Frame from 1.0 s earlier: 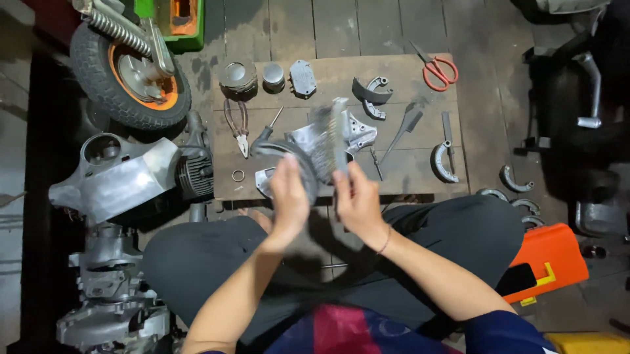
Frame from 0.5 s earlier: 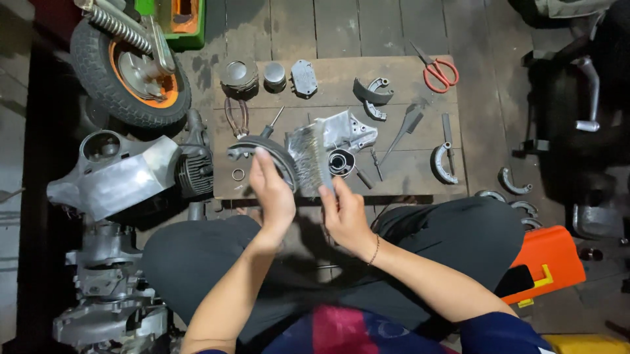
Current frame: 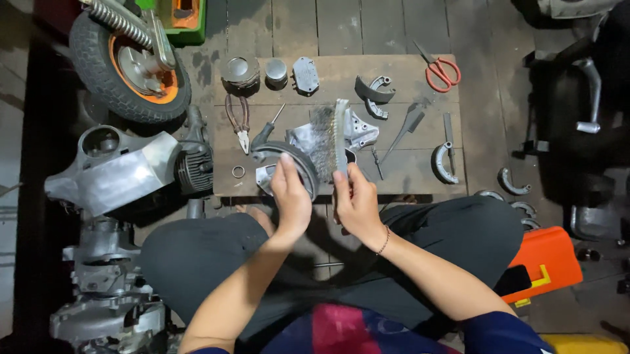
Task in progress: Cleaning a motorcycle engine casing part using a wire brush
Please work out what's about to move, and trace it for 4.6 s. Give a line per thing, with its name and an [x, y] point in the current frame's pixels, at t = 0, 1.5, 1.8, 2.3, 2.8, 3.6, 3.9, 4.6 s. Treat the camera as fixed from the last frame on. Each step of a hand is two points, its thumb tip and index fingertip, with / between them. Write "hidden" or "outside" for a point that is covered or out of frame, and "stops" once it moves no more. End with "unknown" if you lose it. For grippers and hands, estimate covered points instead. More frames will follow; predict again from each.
curved grey metal brake shoe: [294, 160] [296, 150] [297, 153] [302, 163] [321, 187] [337, 208] [321, 180] [315, 160]
wire brush with pale handle: [337, 148] [331, 153] [331, 152] [335, 149] [340, 145] [346, 140] [353, 131] [349, 138]
left hand: [285, 162]/[300, 160] [296, 145]/[292, 171] [298, 150]/[289, 174] [304, 160]/[289, 181] [325, 190]/[305, 202] [336, 209]/[325, 217] [320, 176]/[306, 193] [313, 161]/[317, 176]
right hand: [339, 174]/[342, 193] [337, 181]/[342, 195] [340, 179]/[343, 191] [351, 172]/[355, 187] [361, 163]/[364, 180] [361, 161]/[361, 178] [366, 157]/[361, 174] [355, 163]/[352, 179]

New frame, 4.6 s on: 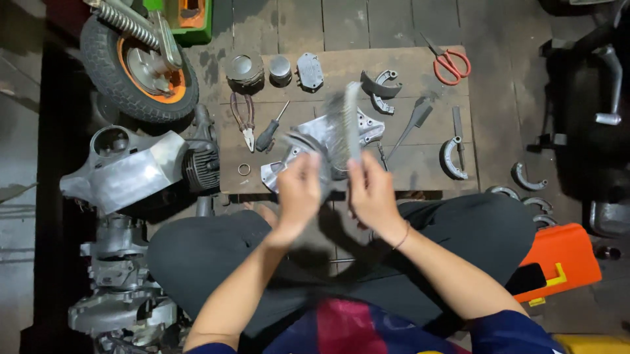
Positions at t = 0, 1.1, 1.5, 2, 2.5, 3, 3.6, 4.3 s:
curved grey metal brake shoe: [315, 155] [315, 159] [317, 160] [289, 147] [313, 158] [280, 146] [277, 146] [289, 150]
wire brush with pale handle: [349, 133] [351, 134] [351, 135] [330, 160] [351, 138] [327, 161] [317, 172] [327, 154]
left hand: [313, 157]/[317, 172] [311, 161]/[320, 176] [311, 162]/[320, 180] [280, 146]/[295, 167] [308, 160]/[319, 178] [270, 144]/[286, 163] [264, 141]/[281, 134] [281, 151]/[292, 149]
right hand: [356, 158]/[353, 175] [355, 166]/[353, 182] [355, 165]/[356, 184] [336, 183]/[339, 199] [353, 167]/[352, 185] [332, 186]/[335, 198] [323, 191]/[328, 204] [333, 180]/[338, 193]

